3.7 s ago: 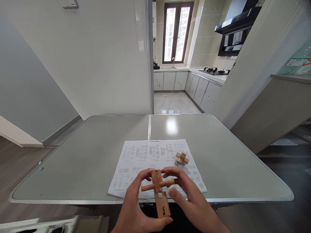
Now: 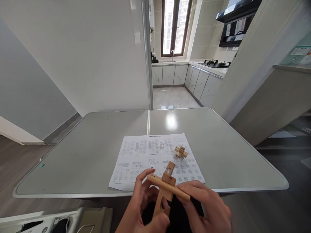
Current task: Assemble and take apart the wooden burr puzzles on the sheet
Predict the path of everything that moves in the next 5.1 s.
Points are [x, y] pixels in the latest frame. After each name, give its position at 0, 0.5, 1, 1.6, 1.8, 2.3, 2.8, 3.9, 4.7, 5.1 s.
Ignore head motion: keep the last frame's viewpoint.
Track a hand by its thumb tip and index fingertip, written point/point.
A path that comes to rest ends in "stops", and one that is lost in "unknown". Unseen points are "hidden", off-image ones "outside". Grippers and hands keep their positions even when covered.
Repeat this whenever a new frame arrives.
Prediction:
flat wooden piece with side notch: [169, 171] [169, 171] [169, 171] [169, 171] [169, 171] [169, 171] [169, 171] [156, 157] [128, 151] [128, 151]
flat notched wooden piece with line marks: [164, 199] [165, 192] [162, 187] [161, 190] [170, 201] [154, 172] [160, 168] hidden [122, 152] [122, 153]
flat wooden piece with closed slot: [169, 187] [167, 179] [164, 173] [164, 173] [180, 155] [177, 174] [174, 176] [160, 155] [134, 147] [134, 148]
left hand: [163, 206]/[160, 173] [166, 184]/[170, 201] [164, 180]/[167, 196] [166, 182]/[170, 199] [173, 192]/[173, 210] [156, 170]/[157, 182] [160, 169]/[159, 173] [157, 158]/[158, 153] [142, 155]/[143, 148] [151, 166]/[153, 171]
right hand: [183, 194]/[179, 194] [179, 182]/[176, 183] [176, 178]/[174, 179] [177, 178]/[175, 178] [184, 166]/[185, 170] [183, 166]/[184, 175] [180, 166]/[183, 177] [181, 167]/[181, 170] stops

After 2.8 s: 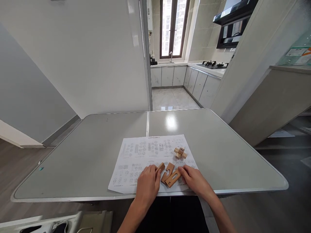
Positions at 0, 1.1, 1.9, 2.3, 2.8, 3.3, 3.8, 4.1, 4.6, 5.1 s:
flat wooden piece with side notch: [168, 173] [155, 158] [127, 153] stops
flat notched wooden piece with line marks: [159, 170] hidden [121, 155] stops
flat wooden piece with closed slot: [173, 177] [160, 157] [133, 149] stops
pale notched block with circular mark: [181, 152] [181, 152] [181, 152] [181, 152] [181, 152] [181, 152] [176, 153] [174, 172] [162, 181] [157, 184]
pale notched wooden block: [180, 155] [180, 155] [180, 155] [180, 155] [180, 155] [180, 155] [175, 157] [175, 178] [163, 197] [159, 197]
pale notched wooden block: [182, 155] [182, 155] [182, 155] [182, 155] [182, 155] [182, 155] [178, 153] [179, 173] [167, 192] [162, 192]
left hand: [159, 170]/[159, 175] [157, 160]/[157, 155] [141, 157]/[142, 150] [150, 168]/[153, 173] [152, 172]/[148, 176] [153, 172]/[153, 173] [155, 176]/[157, 180] [152, 178]/[155, 182] [171, 226]/[158, 168] [164, 219]/[159, 169]
right hand: [180, 167]/[183, 178] [180, 168]/[181, 171] [181, 168]/[180, 172] [181, 169]/[181, 173] [181, 169]/[180, 174] [183, 157]/[184, 154] [177, 154]/[176, 152] [182, 174]/[179, 167] [175, 198]/[172, 191] [173, 200]/[166, 194]

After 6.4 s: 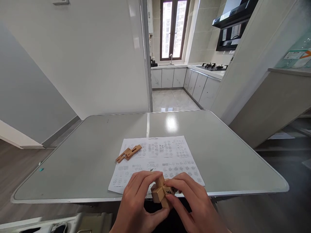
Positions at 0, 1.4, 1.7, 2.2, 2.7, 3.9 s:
pale notched block with circular mark: [166, 191] [164, 183] [167, 184] [171, 188] [140, 169] [161, 172]
pale notched wooden block: [162, 193] [164, 199] [165, 198] [169, 201] [142, 178] [153, 172]
left hand: [160, 194]/[164, 177] [173, 215]/[161, 176] [173, 210]/[164, 175] [176, 213]/[170, 177] [147, 181]/[141, 163] [157, 179]/[157, 165]
right hand: [173, 194]/[166, 189] [173, 189]/[170, 191] [175, 188]/[170, 183] [177, 190]/[171, 183] [180, 184]/[176, 177] [159, 173]/[157, 177]

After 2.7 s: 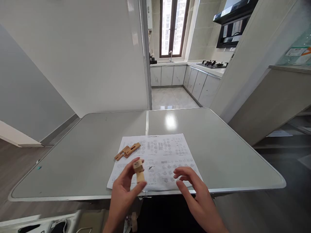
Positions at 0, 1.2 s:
pale notched block with circular mark: [138, 167] [159, 170]
pale notched wooden block: [140, 175] [151, 170]
left hand: [145, 178]/[139, 160] [156, 176]/[156, 162]
right hand: [178, 182]/[174, 175] [157, 171]/[155, 175]

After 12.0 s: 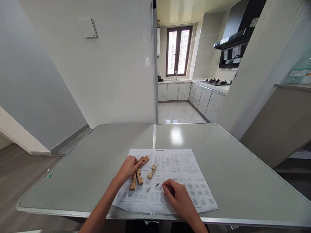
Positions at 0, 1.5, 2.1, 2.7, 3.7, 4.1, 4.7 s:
flat wooden piece with side notch: [137, 164] [177, 184] [175, 185] [174, 186] [173, 186] [173, 188] [168, 190]
flat notched wooden piece with line marks: [133, 162] [163, 189] [149, 173] [158, 173] [158, 174] [160, 177] [160, 177]
flat wooden piece with closed slot: [142, 162] [179, 173] [175, 175] [171, 176] stops
left hand: [145, 161]/[136, 167] [172, 169]/[176, 173] [153, 156]/[156, 157] [159, 164]/[159, 160] [155, 175]/[155, 185] [156, 177]/[156, 188] [155, 179]/[158, 184]
right hand: [163, 186]/[163, 191] [183, 172]/[182, 180] [178, 172]/[180, 183] [173, 174]/[176, 185] [172, 174]/[175, 185] [171, 176]/[173, 184] [173, 175]/[172, 179]

